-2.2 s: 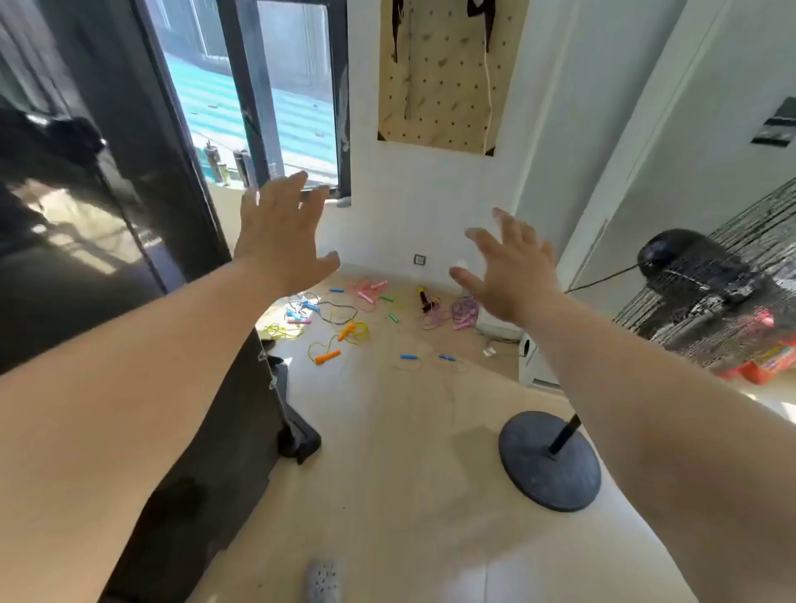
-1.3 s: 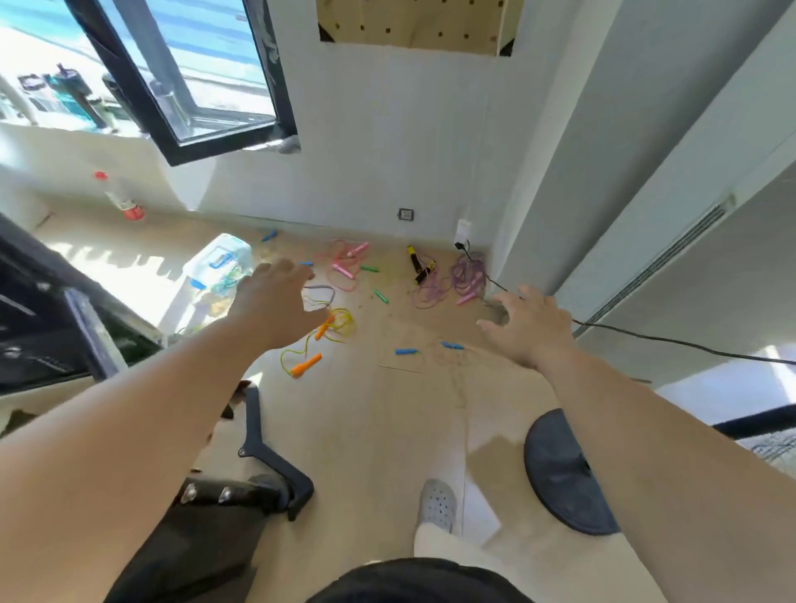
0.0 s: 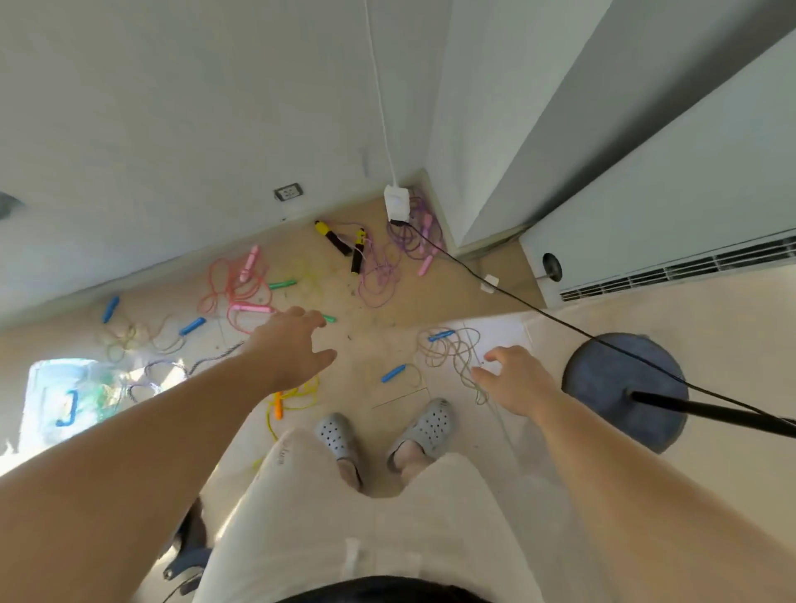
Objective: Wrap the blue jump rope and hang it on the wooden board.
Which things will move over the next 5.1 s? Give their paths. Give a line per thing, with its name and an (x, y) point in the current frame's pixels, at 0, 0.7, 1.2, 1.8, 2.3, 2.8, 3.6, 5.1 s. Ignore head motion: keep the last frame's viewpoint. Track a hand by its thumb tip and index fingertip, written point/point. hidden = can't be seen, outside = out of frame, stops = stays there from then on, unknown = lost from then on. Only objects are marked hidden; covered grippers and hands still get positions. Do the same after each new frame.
jump rope with blue handles and tan cord: (438, 352) (438, 352) (428, 342) (418, 319) (364, 270) (137, 304) (202, 84) outside
left hand: (336, 352)/(322, 321) (391, 345)/(387, 342) (391, 372)/(392, 369) (365, 328)/(377, 312) (346, 225)/(364, 270) (113, 323)/(122, 298) (176, 51)/(161, 97) outside
right hand: (472, 368)/(484, 358) (435, 334)/(441, 332) (448, 349)/(443, 343) (446, 312)/(451, 299) (405, 281)/(407, 274) (200, 310)/(114, 181) (191, 33)/(203, 87) outside

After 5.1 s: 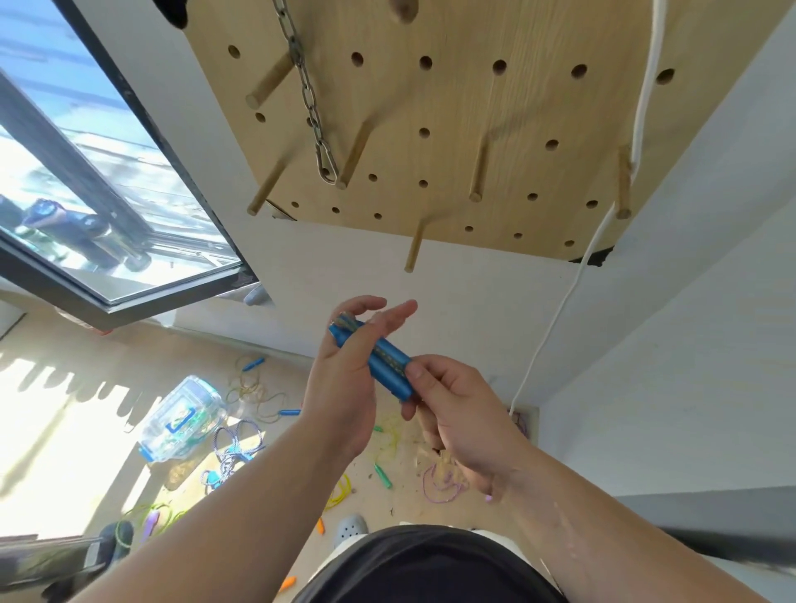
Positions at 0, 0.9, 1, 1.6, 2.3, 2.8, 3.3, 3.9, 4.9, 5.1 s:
jump rope with blue handles and tan cord: (383, 363) (417, 381) (414, 385) (434, 385) (451, 373) (441, 417) (440, 352) (451, 338) (443, 427) (431, 399)
left hand: (391, 320)/(384, 308) (444, 388)/(420, 359) (444, 406)/(419, 363) (450, 410)/(427, 380) (453, 408)/(428, 374) (438, 444)/(424, 407) (445, 381)/(415, 359) (456, 356)/(411, 343) (432, 458)/(422, 416) (431, 427)/(414, 390)
right hand: (410, 361)/(392, 377) (435, 367)/(423, 383) (433, 370)/(423, 389) (456, 364)/(438, 352) (477, 388)/(495, 408) (465, 388)/(474, 397) (470, 371)/(454, 342) (486, 363)/(480, 360) (450, 396)/(462, 396) (437, 371)/(444, 374)

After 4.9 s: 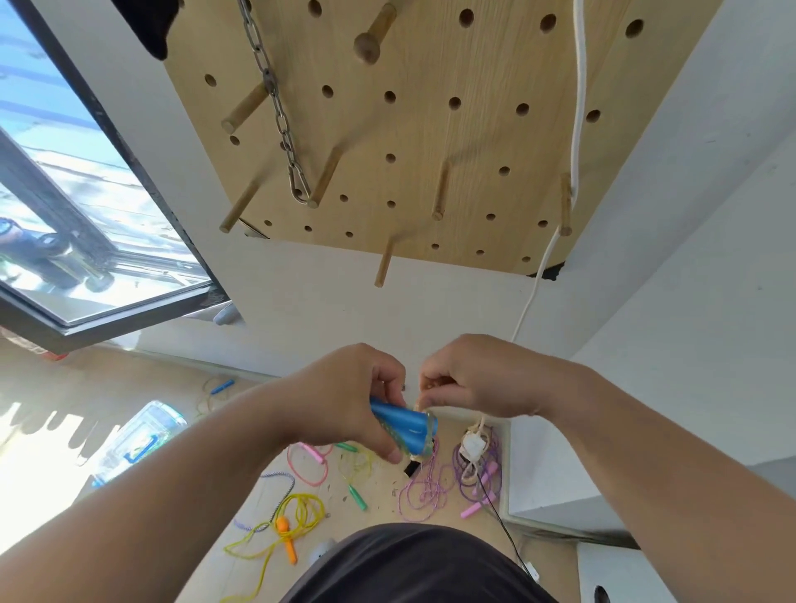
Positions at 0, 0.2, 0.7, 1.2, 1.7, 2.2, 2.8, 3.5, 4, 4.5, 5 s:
jump rope with blue handles and tan cord: (410, 428) (399, 403) (398, 337) (377, 308) (366, 309) (371, 343) (374, 357) (350, 368) (366, 339) (399, 334) (347, 347)
left hand: (399, 457)/(389, 416) (399, 429)/(382, 394) (404, 358)/(393, 314) (382, 320)/(365, 278) (370, 320)/(352, 280) (369, 355)/(360, 313) (372, 372)/(369, 331) (344, 385)/(336, 356) (367, 352)/(350, 315) (402, 351)/(390, 300) (349, 357)/(331, 323)
right hand: (417, 399)/(429, 399) (404, 375)/(411, 379) (439, 369)/(432, 356) (470, 370)/(458, 356) (464, 356)/(458, 371) (468, 358)/(456, 358) (467, 342)/(473, 350) (473, 329)/(461, 354) (499, 363)/(506, 369) (406, 392)/(392, 405) (443, 360)/(436, 378)

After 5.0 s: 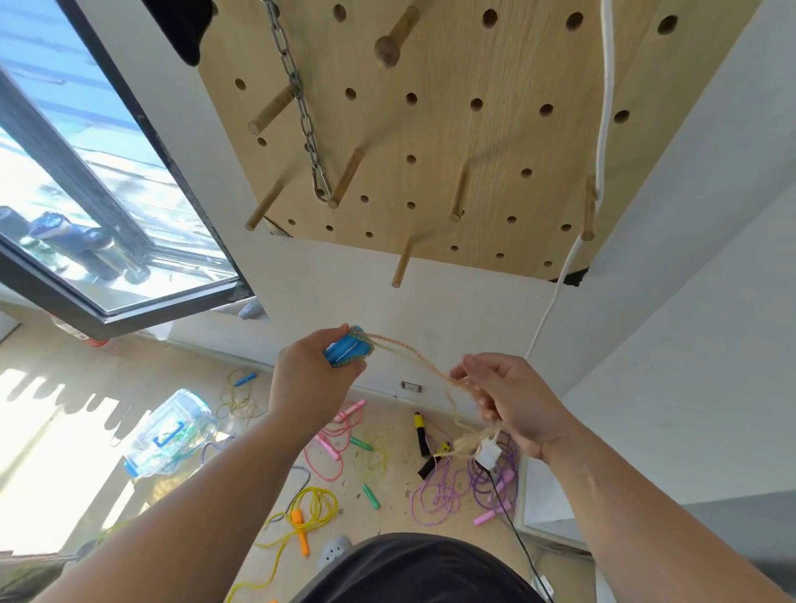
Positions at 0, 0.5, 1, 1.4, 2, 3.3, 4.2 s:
jump rope with blue handles and tan cord: (361, 346) (377, 374) (412, 400) (388, 333) (422, 378) (412, 359) (428, 340)
left hand: (362, 356)/(346, 321) (377, 398)/(376, 348) (405, 426)/(406, 389) (381, 352)/(369, 329) (434, 415)/(419, 325) (389, 370)/(381, 383) (332, 341)/(344, 365)
right hand: (455, 363)/(448, 381) (461, 351)/(454, 374) (426, 367)/(397, 347) (440, 355)/(446, 370) (438, 367)/(431, 383) (451, 350)/(441, 342) (563, 308)/(542, 326)

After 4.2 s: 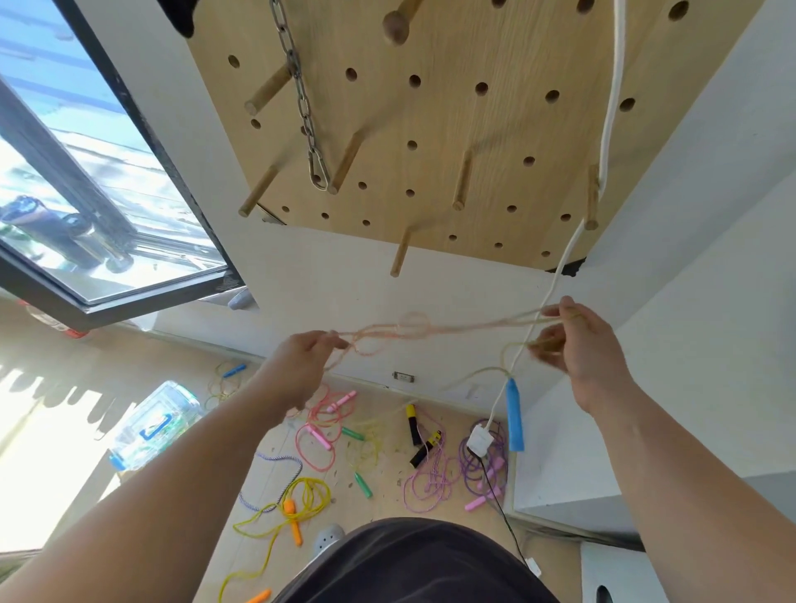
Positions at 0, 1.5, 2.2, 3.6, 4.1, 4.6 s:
jump rope with blue handles and tan cord: (429, 329) (393, 356) (404, 378) (422, 383) (426, 353) (433, 325)
left hand: (332, 330)/(344, 355) (362, 342)/(366, 368) (365, 317)/(334, 350) (440, 386)/(445, 368) (365, 371)/(352, 362) (338, 335)/(308, 367)
right hand: (563, 297)/(542, 316) (421, 346)/(412, 356) (439, 353)/(441, 339) (428, 296)/(414, 336) (541, 339)/(540, 345) (579, 281)/(586, 292)

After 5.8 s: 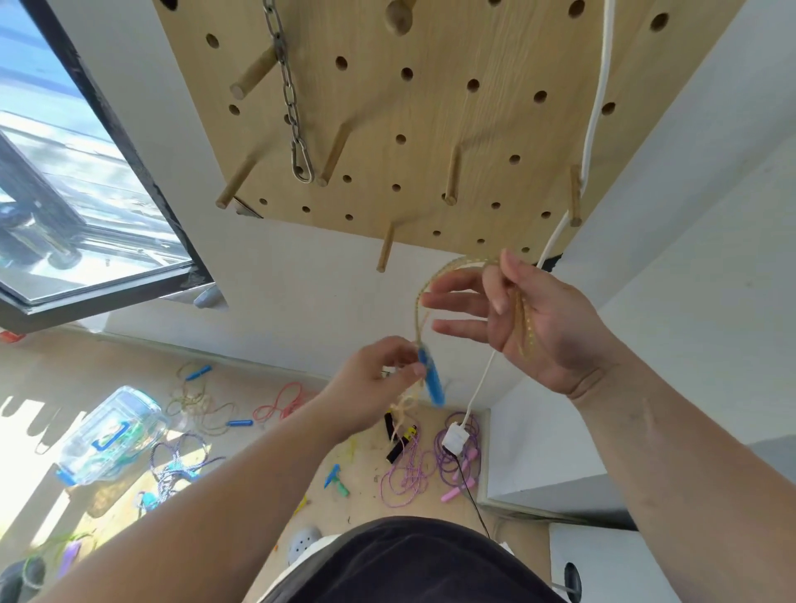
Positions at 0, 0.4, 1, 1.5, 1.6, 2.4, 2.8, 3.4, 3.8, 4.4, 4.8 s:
jump rope with blue handles and tan cord: (420, 336) (442, 327) (445, 343) (386, 378) (422, 376) (428, 307) (426, 310) (432, 345) (431, 366) (456, 379) (407, 409)
left hand: (419, 371)/(422, 364) (418, 353)/(384, 375) (377, 366)/(356, 357) (397, 314)/(363, 319) (432, 327)/(405, 322) (313, 285)/(278, 309) (368, 265)/(342, 306) (388, 235)/(371, 262) (452, 355)/(459, 364) (407, 424)/(387, 444) (416, 302)/(412, 318)
right hand: (492, 254)/(498, 311) (570, 242)/(575, 288) (516, 282)/(524, 299) (485, 378)/(508, 330) (442, 367)/(442, 305) (541, 308)/(531, 340) (504, 292)/(480, 321) (428, 403)/(413, 409) (456, 259)/(436, 274) (500, 258)/(494, 268) (462, 339)/(456, 374)

